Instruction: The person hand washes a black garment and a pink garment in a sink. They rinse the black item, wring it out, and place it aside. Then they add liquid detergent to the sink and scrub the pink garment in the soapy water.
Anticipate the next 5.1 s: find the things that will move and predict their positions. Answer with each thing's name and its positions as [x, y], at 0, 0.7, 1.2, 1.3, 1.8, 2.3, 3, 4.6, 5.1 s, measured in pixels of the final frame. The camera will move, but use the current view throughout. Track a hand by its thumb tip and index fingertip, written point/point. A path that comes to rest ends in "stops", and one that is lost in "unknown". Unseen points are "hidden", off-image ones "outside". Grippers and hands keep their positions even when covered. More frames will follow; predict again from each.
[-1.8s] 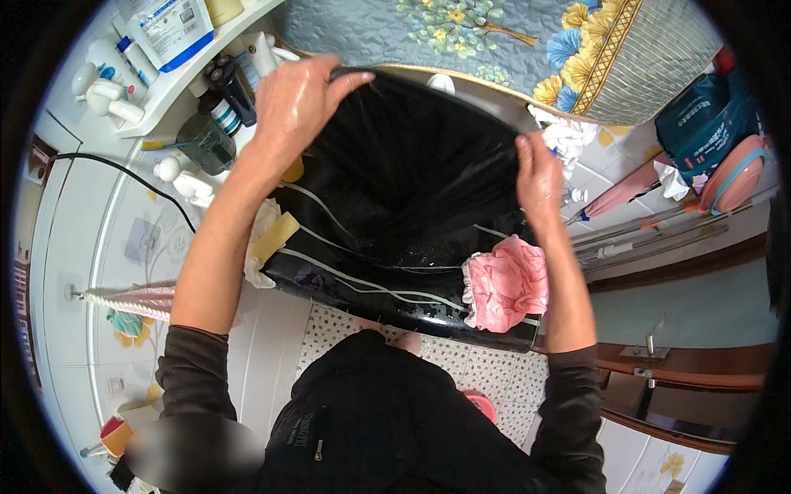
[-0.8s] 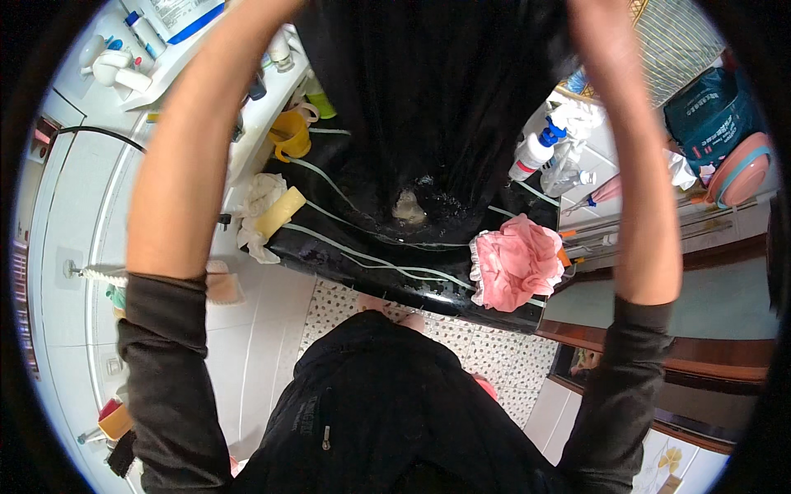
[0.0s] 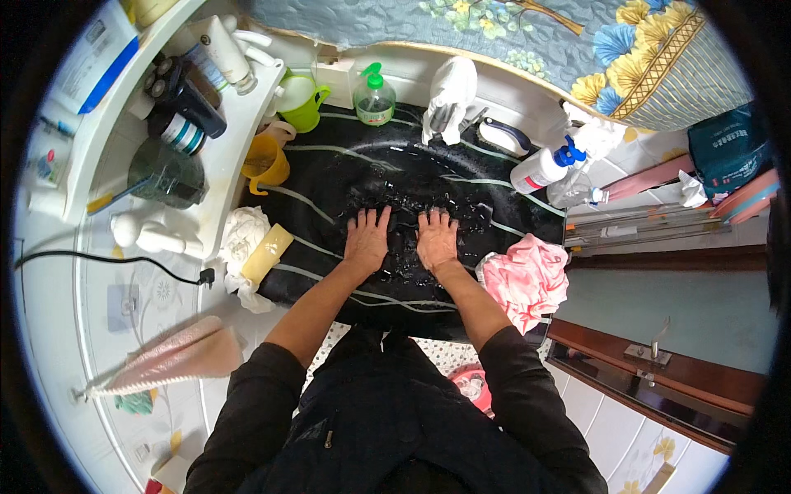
black garment: [403, 220] [402, 220] [408, 216] [405, 211] [407, 212] [372, 114] [429, 196] [426, 232] [421, 221]
left hand: [384, 234]/[386, 206] [387, 231]/[387, 224] [403, 184]/[419, 177] [396, 178]/[418, 172] [392, 263]/[360, 206] [415, 222]/[402, 195] [437, 154]/[430, 134] [430, 236]/[442, 237] [392, 228]/[417, 220]
right hand: [418, 232]/[425, 214] [420, 242]/[420, 232] [414, 207]/[413, 166] [407, 205]/[411, 165] [414, 189]/[409, 185] [463, 76]/[422, 77] [464, 219]/[495, 179] [437, 200]/[441, 199] [456, 219]/[408, 216]

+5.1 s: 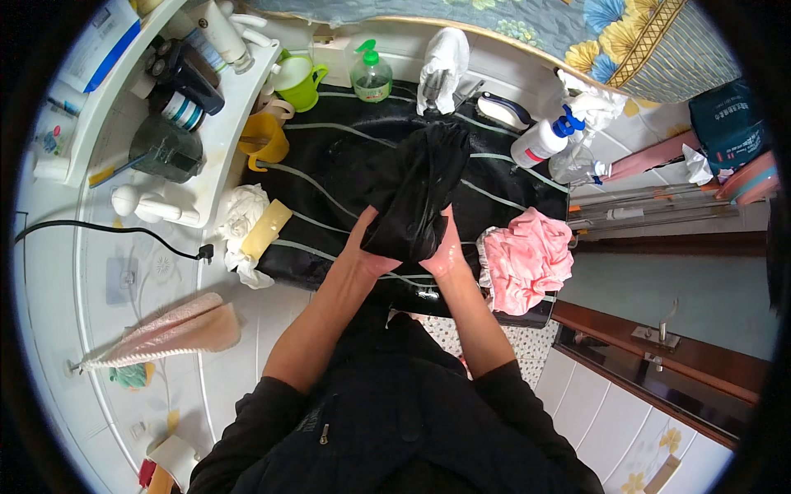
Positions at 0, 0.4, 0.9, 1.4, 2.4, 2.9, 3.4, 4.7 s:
black garment: [418, 191] [430, 205] [427, 207] [439, 228] [451, 239] [450, 225] [440, 212] [442, 235]
left hand: [387, 197]/[412, 189] [406, 221]/[417, 220] [432, 228]/[420, 218] [446, 248]/[437, 233] [444, 249]/[432, 240] [432, 225]/[426, 195] [436, 229]/[410, 193] [470, 288]/[474, 279]
right hand: [454, 190]/[406, 188] [448, 159]/[425, 164] [417, 182]/[427, 165] [444, 240]/[433, 182] [428, 221]/[439, 202] [462, 175]/[459, 178] [486, 183]/[472, 182] [431, 207]/[430, 215]

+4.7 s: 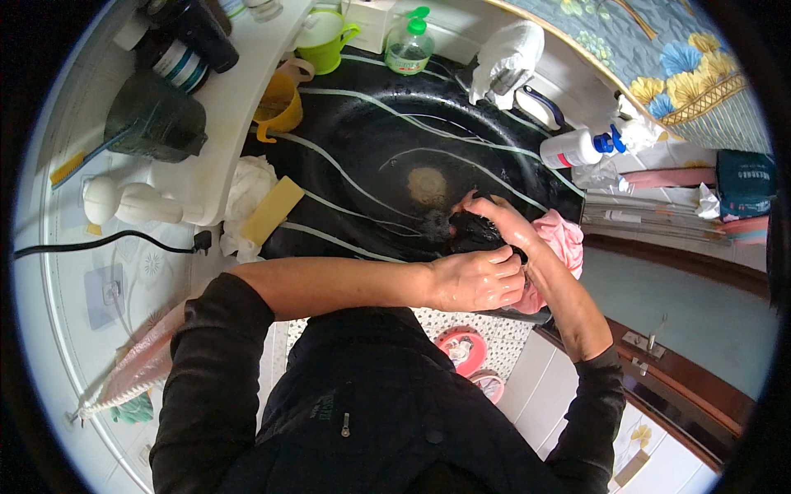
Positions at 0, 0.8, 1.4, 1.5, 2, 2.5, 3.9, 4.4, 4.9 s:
black garment: [476, 235] [545, 290] [613, 369] [607, 386] [606, 420] [682, 424] [637, 386] [628, 379] [625, 378]
pink garment: [554, 251] [554, 251] [554, 251] [554, 251] [554, 251] [554, 251] [554, 251] [549, 259] [535, 250]
left hand: [499, 292]/[504, 284] [558, 254]/[550, 239] [631, 326]/[636, 327] [618, 334]/[619, 338] [557, 334]/[551, 333] [551, 328]/[545, 325] [530, 318]/[528, 316] [521, 286]/[546, 246] [490, 227]/[486, 212]
right hand: [467, 203]/[462, 210] [559, 311]/[565, 276] [587, 395]/[597, 382] [588, 408]/[599, 391] [601, 410]/[604, 405] [674, 404]/[678, 399] [635, 387]/[633, 376] [625, 396]/[621, 381] [567, 381]/[564, 375]

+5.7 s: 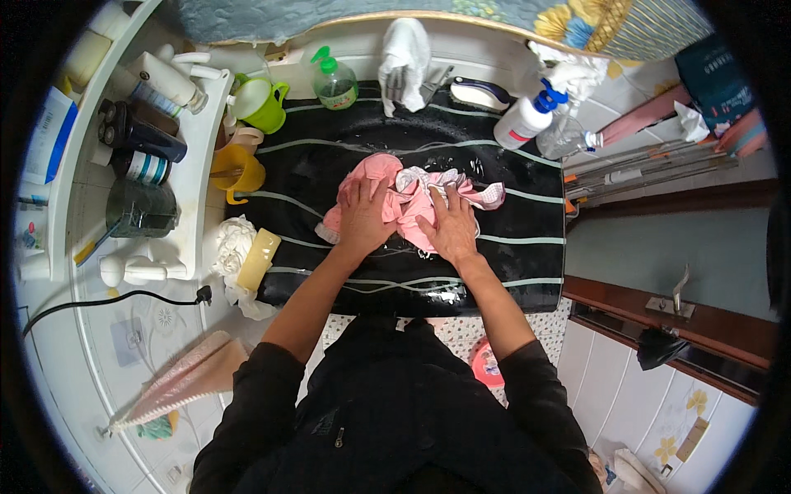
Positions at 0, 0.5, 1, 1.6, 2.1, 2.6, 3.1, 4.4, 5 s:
pink garment: [402, 201] [394, 200] [387, 200] [400, 186] [376, 205] [383, 197] [381, 209] [395, 215] [394, 209]
left hand: [394, 221]/[385, 178] [397, 219]/[388, 182] [387, 210]/[386, 187] [378, 171]/[400, 165] [372, 201]/[385, 208] [351, 174]/[379, 166] [376, 199]/[380, 194] [379, 184]/[389, 179] [352, 185]/[352, 182]
right hand: [421, 219]/[435, 189] [415, 211]/[422, 190] [408, 209]/[417, 196] [368, 232]/[368, 224] [399, 180]/[417, 167] [353, 223]/[364, 219] [400, 179]/[411, 183] [375, 183]/[378, 179] [409, 176]/[416, 173]

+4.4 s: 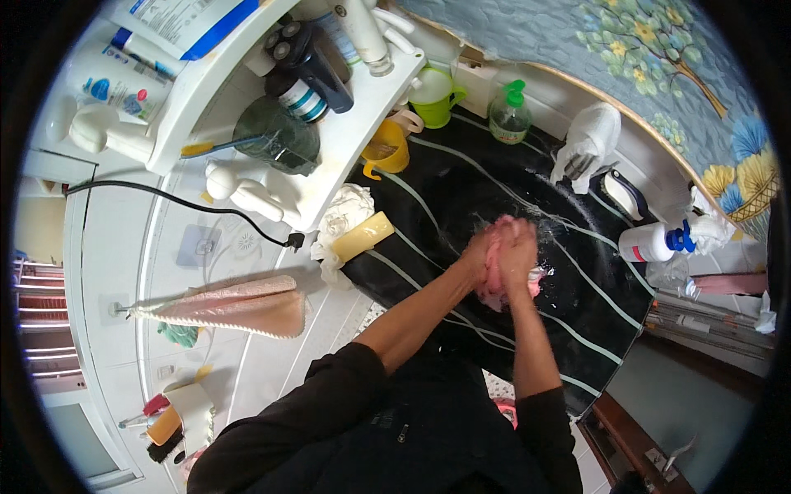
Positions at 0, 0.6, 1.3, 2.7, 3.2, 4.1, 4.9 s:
pink garment: [501, 261] [502, 255] [517, 255] [504, 257] [509, 243] [552, 261] [513, 260]
left hand: [504, 227]/[514, 228] [483, 218]/[482, 213] [450, 167]/[451, 162] [505, 204]/[490, 206] [578, 185]/[562, 190] [510, 244]/[496, 209] [471, 192]/[464, 193]
right hand: [502, 226]/[506, 223] [531, 235]/[536, 233] [593, 254]/[596, 246] [610, 269]/[607, 272] [502, 275]/[533, 241] [622, 256]/[605, 226] [570, 284]/[577, 276]

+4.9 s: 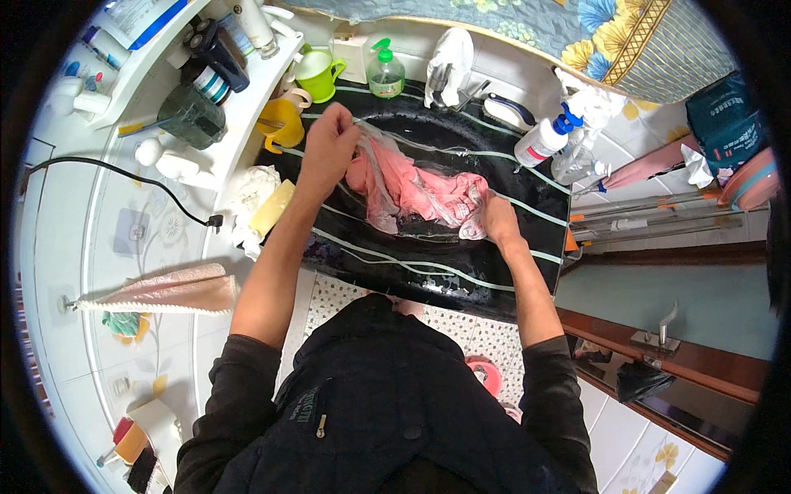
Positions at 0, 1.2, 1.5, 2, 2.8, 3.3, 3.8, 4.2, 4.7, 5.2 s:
pink garment: [414, 189] [447, 164] [442, 144] [409, 183] [405, 193] [390, 164] [405, 184] [404, 196] [405, 189] [410, 189]
left hand: [354, 130]/[348, 132] [419, 179]/[417, 160] [383, 127]/[382, 130] [395, 191]/[377, 154] [406, 181]/[404, 179] [376, 152]/[397, 151] [397, 168]/[415, 166] [392, 193]/[394, 193] [309, 240]/[316, 236] [305, 295]/[311, 296]
right hand: [481, 205]/[486, 197] [492, 79]/[481, 79] [534, 77]/[519, 72] [432, 193]/[448, 169] [417, 178]/[425, 182] [373, 191]/[384, 159] [414, 195]/[425, 176] [430, 210]/[442, 191] [434, 208]/[446, 195] [439, 214]/[450, 188]

